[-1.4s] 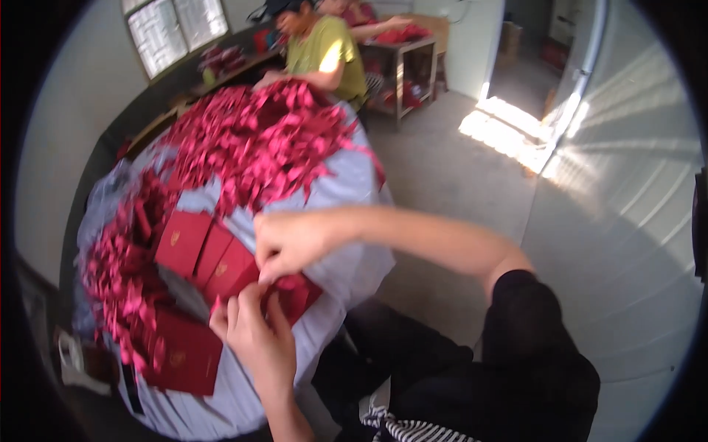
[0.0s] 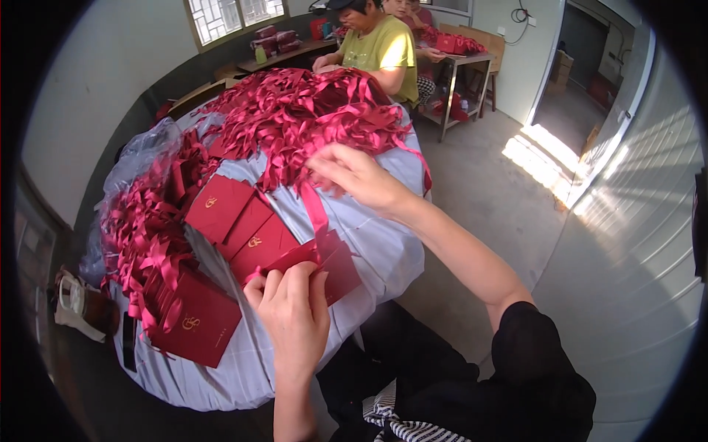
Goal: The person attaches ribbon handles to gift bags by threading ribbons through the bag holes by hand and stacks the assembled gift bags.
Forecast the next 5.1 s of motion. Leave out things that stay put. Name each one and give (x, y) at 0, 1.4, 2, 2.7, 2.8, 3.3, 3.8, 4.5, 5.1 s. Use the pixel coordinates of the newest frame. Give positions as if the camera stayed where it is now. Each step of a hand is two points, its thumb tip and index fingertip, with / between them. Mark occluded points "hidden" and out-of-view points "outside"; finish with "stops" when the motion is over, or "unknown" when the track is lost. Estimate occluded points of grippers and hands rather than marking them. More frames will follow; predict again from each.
red gift bag with gold logo: (330, 269) (332, 267) (335, 266) (341, 270) (341, 271) (335, 268) (332, 274) (334, 299) (329, 291)
pink satin ribbon: (315, 212) (331, 239) (333, 240) (326, 237) (324, 239) (322, 224) (321, 227) (314, 213) (306, 250)
left hand: (319, 273)/(312, 270) (324, 272)/(317, 258) (324, 275)/(316, 249) (321, 277)/(315, 250) (320, 279)/(314, 253) (323, 276)/(313, 239) (325, 278)/(299, 231) (309, 269)/(283, 231) (281, 277)/(249, 267)
right hand: (313, 162)/(310, 172) (365, 265)/(363, 257) (361, 271)/(364, 264) (352, 214)/(344, 214) (343, 206)/(330, 203) (337, 232)/(321, 205) (319, 251)/(300, 246) (303, 229)/(295, 231) (310, 210)/(314, 228)

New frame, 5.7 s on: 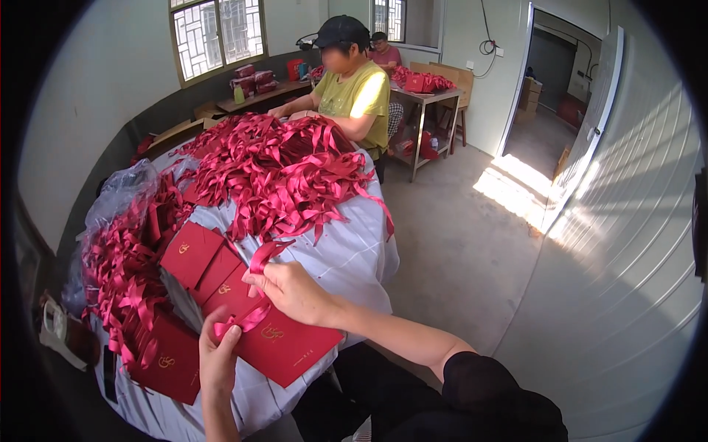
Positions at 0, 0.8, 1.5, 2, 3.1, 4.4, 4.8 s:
red gift bag with gold logo: (283, 338) (288, 337) (285, 336) (288, 337) (296, 339) (190, 362) (190, 354)
pink satin ribbon: (253, 316) (244, 310) (242, 305) (246, 304) (240, 298) (172, 343) (169, 335)
left hand: (234, 327)/(223, 307) (257, 326)/(214, 293) (263, 326)/(213, 292) (263, 328)/(214, 294) (266, 328)/(227, 295) (181, 378)/(132, 381) (181, 366)/(151, 357)
right hand: (251, 277)/(249, 282) (232, 300)/(243, 298) (237, 306)/(240, 301) (234, 298)/(249, 296) (223, 287)/(216, 276) (191, 346)/(178, 295) (188, 349)/(177, 309)

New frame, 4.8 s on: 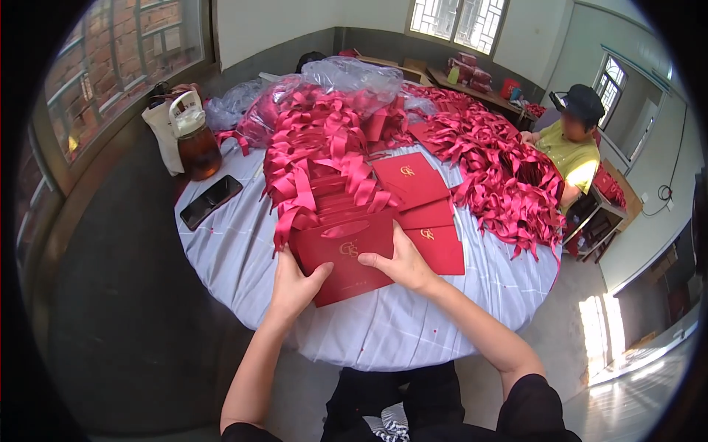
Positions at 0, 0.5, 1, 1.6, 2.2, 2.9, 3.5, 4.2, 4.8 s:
red gift bag with gold logo: (350, 260) (343, 236) (330, 201) (334, 221) (328, 232) (332, 234) (343, 230) (342, 236) (342, 236)
pink satin ribbon: (344, 229) (341, 208) (332, 166) (332, 189) (320, 208) hidden hidden hidden hidden
stack of red gift bags with ribbon handles: (335, 210) (329, 190) (321, 158) (324, 178) (319, 191) stops
red gift bag with gold logo: (409, 180) (409, 180) (409, 180) (409, 180) (409, 180) (411, 179) (399, 177) (403, 180) (480, 261)
left hand: (326, 263)/(293, 229) (320, 238)/(281, 200) (310, 189)/(295, 163) (313, 209)/(293, 181) (312, 238)/(291, 181) (317, 214)/(329, 178) (368, 251)/(389, 224) (386, 204)/(362, 184) (448, 257)/(469, 223)
right hand: (359, 256)/(372, 214) (351, 232)/(368, 189) (340, 187)/(336, 173) (341, 196)/(339, 177) (342, 209)/(352, 174) (431, 194)/(438, 194) (425, 182)/(427, 194) (416, 202)/(424, 202) (480, 289)/(480, 280)

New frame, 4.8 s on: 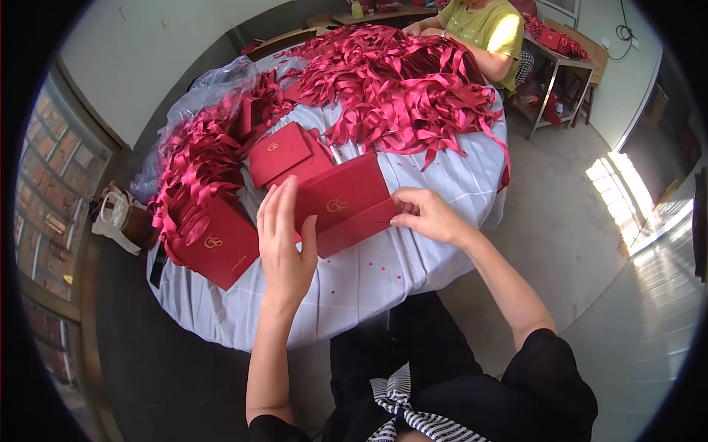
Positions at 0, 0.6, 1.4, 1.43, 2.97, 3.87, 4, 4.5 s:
red gift bag with gold logo: (341, 206) (334, 222) (358, 217) (349, 222) (308, 209) (328, 206) (328, 206) (330, 198)
pink satin ribbon: (504, 157) (504, 157) (508, 149) (497, 147) (396, 207) (393, 220) stops
left hand: (304, 218)/(290, 180) (310, 223)/(312, 205) (299, 206)/(298, 206) (299, 208)/(298, 209) (272, 205)/(270, 202) (302, 216)/(300, 201) (305, 220)/(299, 202) (311, 232)/(307, 209)
right hand: (394, 224)/(392, 213) (344, 207)/(350, 189) (504, 176)/(509, 170) (500, 178)/(503, 175) (357, 266)/(355, 260) (319, 210)/(327, 208) (319, 217)/(332, 214) (317, 224)/(332, 222)

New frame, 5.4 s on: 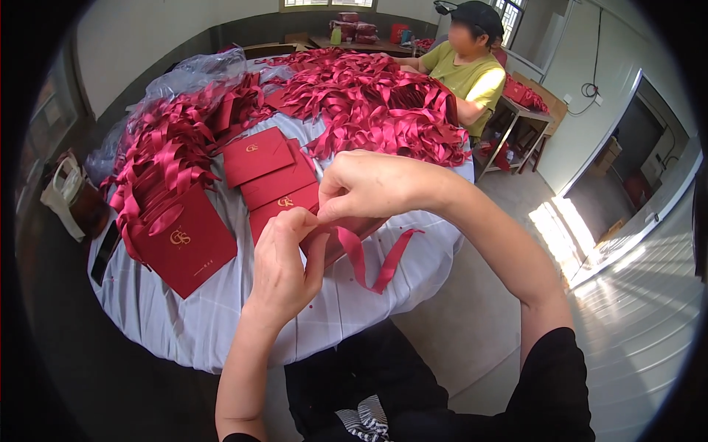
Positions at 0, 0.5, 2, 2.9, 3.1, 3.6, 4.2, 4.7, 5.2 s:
red gift bag with gold logo: (343, 230) (364, 225) (335, 227) (342, 222) (342, 222) (344, 220) (345, 233) stops
pink satin ribbon: (365, 271) (368, 252) (340, 250) (378, 238) (384, 221) (357, 259) (367, 271) (363, 241) (357, 240)
left hand: (320, 236)/(310, 218) (331, 244)/(345, 222) (287, 235)/(291, 221) (334, 209)/(334, 201) (327, 205)/(330, 194) (334, 203)/(337, 198) (343, 218)/(347, 207) (342, 222)/(348, 199) (338, 224)/(334, 206)
right hand: (326, 214)/(341, 213) (317, 166)/(325, 171) (395, 265)/(390, 263) (443, 257)/(440, 247) (466, 222)/(458, 213) (358, 217)/(352, 220) (358, 216)/(358, 230) (359, 213)/(373, 193) (355, 217)/(355, 209)

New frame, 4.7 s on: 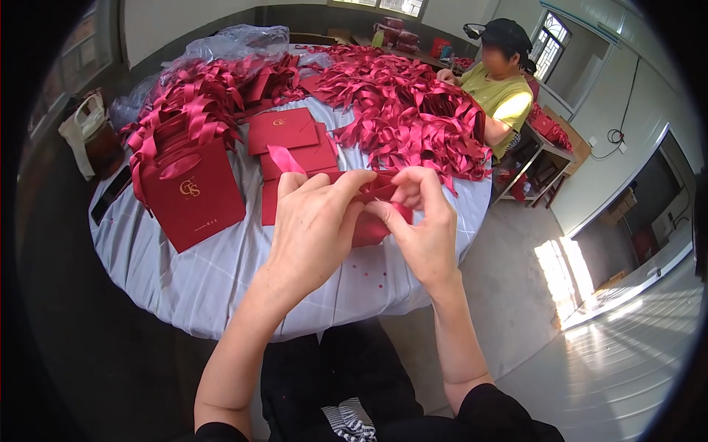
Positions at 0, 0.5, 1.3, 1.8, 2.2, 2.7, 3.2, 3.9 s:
red gift bag with gold logo: (365, 210) (365, 212) (371, 211) (373, 211) (366, 212) (350, 233) (351, 238) (337, 258)
pink satin ribbon: (376, 227) (369, 224) (376, 182) (374, 168) (388, 163) (358, 215) (355, 219) (342, 213)
left hand: (359, 203)/(370, 180) (355, 203)/(355, 184) (359, 204)/(362, 198) (374, 219)/(366, 194) (358, 195)/(357, 193) (265, 180)/(272, 211) (295, 181)/(303, 204) (284, 177)/(288, 188)
right hand: (377, 197)/(395, 180) (373, 200)/(373, 194) (389, 110)/(378, 117) (371, 173)/(354, 180) (370, 163)/(359, 175) (381, 174)/(367, 178) (384, 179)/(370, 184) (377, 182)/(369, 188)

